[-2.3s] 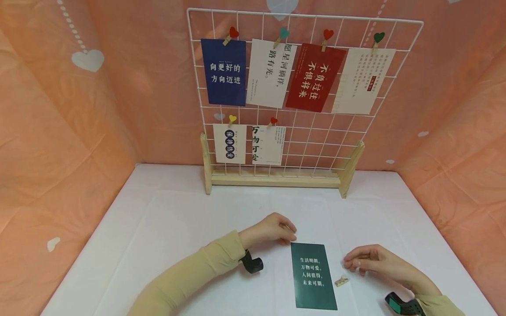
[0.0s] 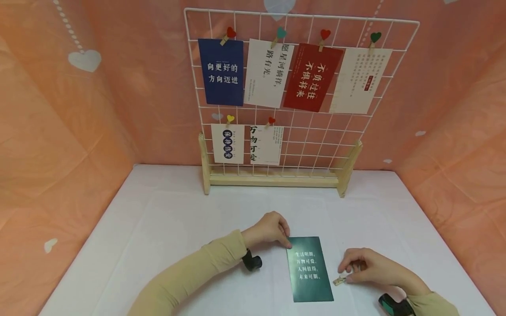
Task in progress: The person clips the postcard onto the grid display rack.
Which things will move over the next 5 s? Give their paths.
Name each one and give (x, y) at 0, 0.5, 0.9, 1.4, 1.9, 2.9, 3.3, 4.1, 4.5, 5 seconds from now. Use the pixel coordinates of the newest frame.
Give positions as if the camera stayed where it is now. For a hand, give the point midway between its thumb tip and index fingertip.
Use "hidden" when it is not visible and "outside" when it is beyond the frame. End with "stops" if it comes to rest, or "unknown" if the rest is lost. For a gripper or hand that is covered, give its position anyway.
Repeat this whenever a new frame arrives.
dark green postcard: (309, 269) (302, 253) (300, 246) (297, 243) (296, 239) (292, 236) (290, 225) (287, 217) (289, 211) (290, 206)
wooden clothespin with white heart: (340, 280) (340, 280) (342, 280) (341, 278) (341, 272) (336, 254) (332, 249) (325, 222) (322, 207) (321, 200)
left hand: (287, 243) (279, 231) (277, 225) (276, 222) (276, 218) (277, 212) (272, 205) (271, 197) (272, 192) (274, 187)
right hand: (341, 277) (341, 276) (341, 277) (343, 275) (343, 269) (336, 249) (333, 245) (325, 220) (322, 205) (321, 197)

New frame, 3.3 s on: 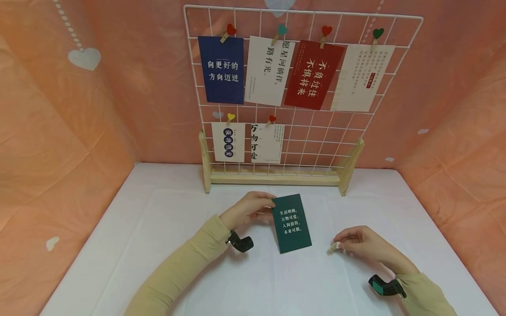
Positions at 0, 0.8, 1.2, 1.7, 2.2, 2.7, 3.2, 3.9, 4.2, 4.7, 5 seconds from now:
dark green postcard: (291, 224) (288, 216) (290, 210) (290, 205) (292, 194) (296, 180) (299, 168) (301, 152) (299, 149) (300, 144) (300, 144)
wooden clothespin with white heart: (334, 248) (326, 221) (324, 205) (322, 199) (325, 184) (322, 169) (320, 151) (319, 131) (317, 127) (313, 124) (313, 122)
left hand: (273, 204) (272, 196) (273, 191) (275, 186) (277, 177) (281, 164) (285, 153) (286, 138) (287, 133) (287, 128) (288, 128)
right hand: (334, 244) (326, 219) (323, 204) (322, 196) (326, 182) (323, 167) (321, 149) (321, 128) (320, 124) (315, 119) (315, 117)

